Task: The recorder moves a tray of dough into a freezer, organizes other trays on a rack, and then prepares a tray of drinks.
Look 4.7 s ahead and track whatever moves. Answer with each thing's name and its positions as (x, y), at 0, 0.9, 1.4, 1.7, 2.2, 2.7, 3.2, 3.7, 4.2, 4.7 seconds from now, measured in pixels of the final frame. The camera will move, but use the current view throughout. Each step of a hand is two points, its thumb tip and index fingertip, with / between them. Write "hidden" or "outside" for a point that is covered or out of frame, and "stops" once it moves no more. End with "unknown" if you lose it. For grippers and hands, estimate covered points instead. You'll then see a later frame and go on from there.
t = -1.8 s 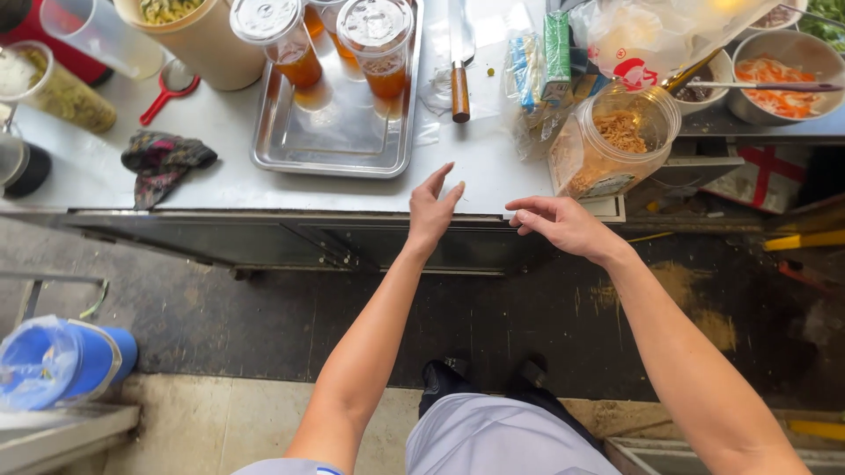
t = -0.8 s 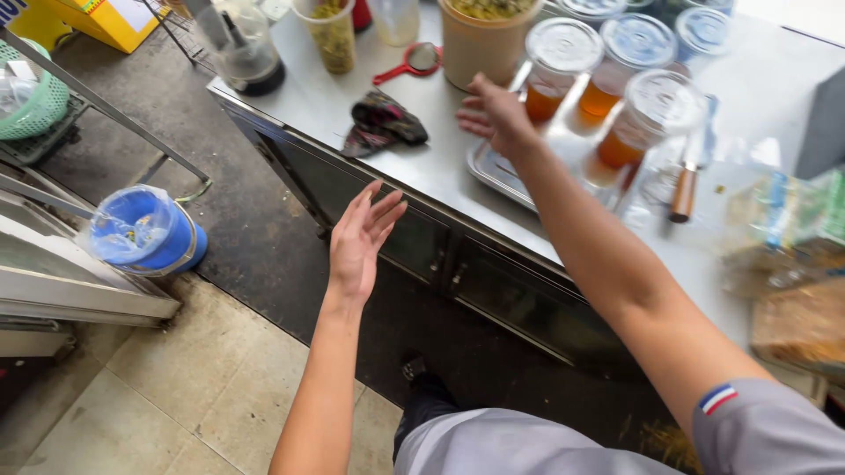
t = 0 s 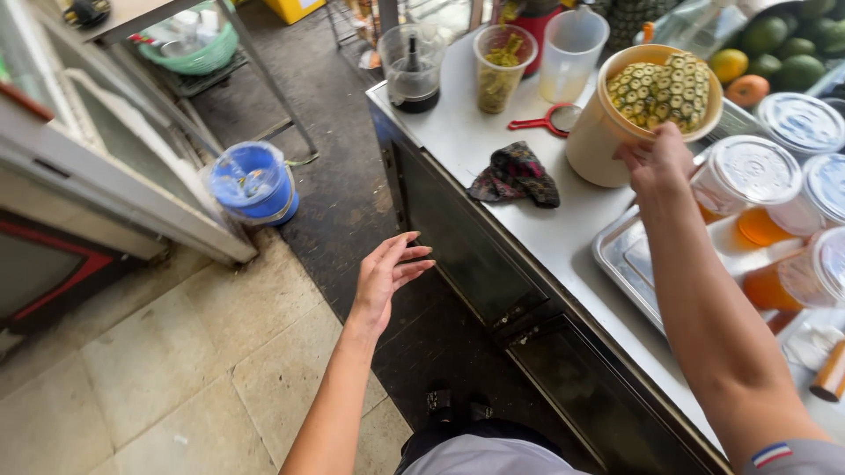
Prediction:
beige tub of peeled pineapple: (642, 113) outside outside outside outside outside outside outside outside hidden
left hand: (399, 241)/(415, 236) (133, 239)/(170, 228) outside outside outside outside outside outside outside outside
right hand: (658, 128)/(651, 130) (263, 153)/(272, 165) (14, 247)/(27, 254) outside outside outside outside outside outside outside

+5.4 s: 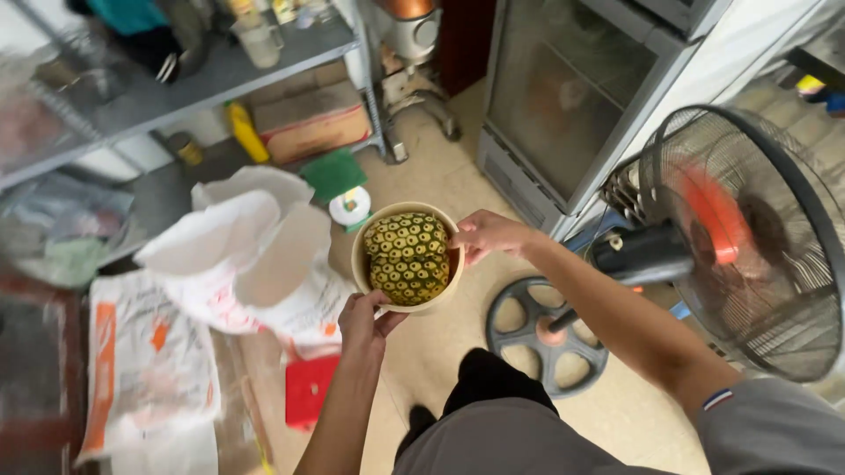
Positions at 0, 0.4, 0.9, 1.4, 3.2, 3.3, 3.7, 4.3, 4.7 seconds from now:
beige tub of peeled pineapple: (407, 257) (429, 140) (475, 53) (486, 35) (563, 116) (570, 118) (570, 118) hidden hidden
gray-framed glass fridge door: (568, 106) (568, 106) (626, 138) (622, 108) hidden (646, 254) (536, 153) (564, 211) (564, 211)
left hand: (383, 298)/(376, 296) (388, 231)/(382, 234) (424, 169)/(421, 172) (430, 136)/(431, 139) (528, 182)/(517, 174) (538, 193)/(537, 197) (576, 90)/(593, 96) (526, 133)/(544, 144) (471, 300)/(496, 323)
right hand: (452, 242)/(454, 253) (492, 145)/(488, 150) (540, 100)/(543, 82) (535, 107)/(543, 101) unknown

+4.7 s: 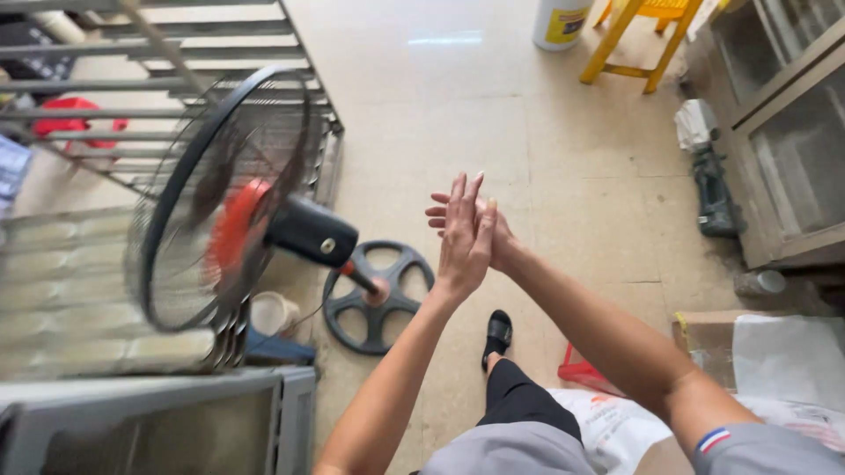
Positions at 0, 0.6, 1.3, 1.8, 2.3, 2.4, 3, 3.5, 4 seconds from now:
black pedestal fan with orange blades: (291, 231) (291, 231) (291, 231) (291, 231) (291, 231) (291, 231) (291, 231) (397, 115) (418, 107)
left hand: (487, 212)/(477, 177) (448, 90)/(439, 94) outside outside outside outside (378, 152)/(355, 194) (383, 154)/(359, 182) (405, 138)/(381, 184)
right hand: (468, 194)/(436, 198) (486, 9)/(457, 23) outside outside outside outside (416, 58)/(411, 75) (394, 154)/(387, 158) (412, 138)/(411, 164)

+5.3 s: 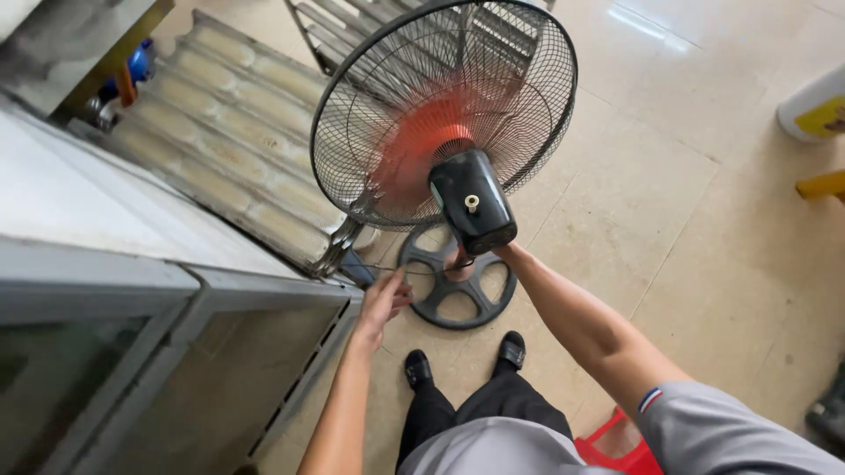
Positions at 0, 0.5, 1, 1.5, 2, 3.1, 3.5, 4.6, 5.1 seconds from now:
black pedestal fan with orange blades: (462, 172) (516, 161) (501, 153) (564, 208) (564, 208) hidden hidden hidden hidden
left hand: (398, 274)/(403, 276) (368, 281)/(374, 282) (377, 231)/(384, 233) (462, 167)/(468, 162) (829, 203)/(835, 147) outside outside outside outside
right hand: (452, 222)/(444, 205) (500, 208)/(492, 197) (439, 195)/(468, 193) (443, 240)/(450, 228) (710, 198)/(679, 177) outside outside outside outside

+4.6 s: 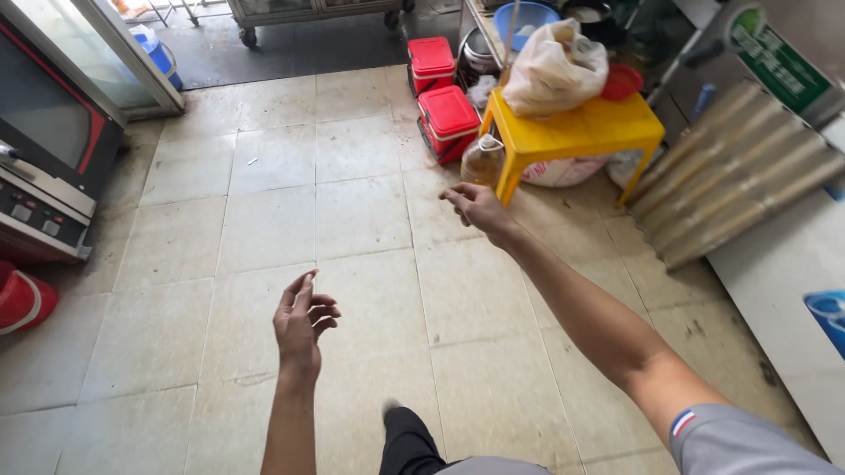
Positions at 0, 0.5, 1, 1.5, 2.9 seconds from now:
left hand: (309, 282)/(317, 273) (286, 90)/(298, 94) outside outside outside
right hand: (449, 191)/(444, 197) (399, 33)/(389, 52) outside outside outside

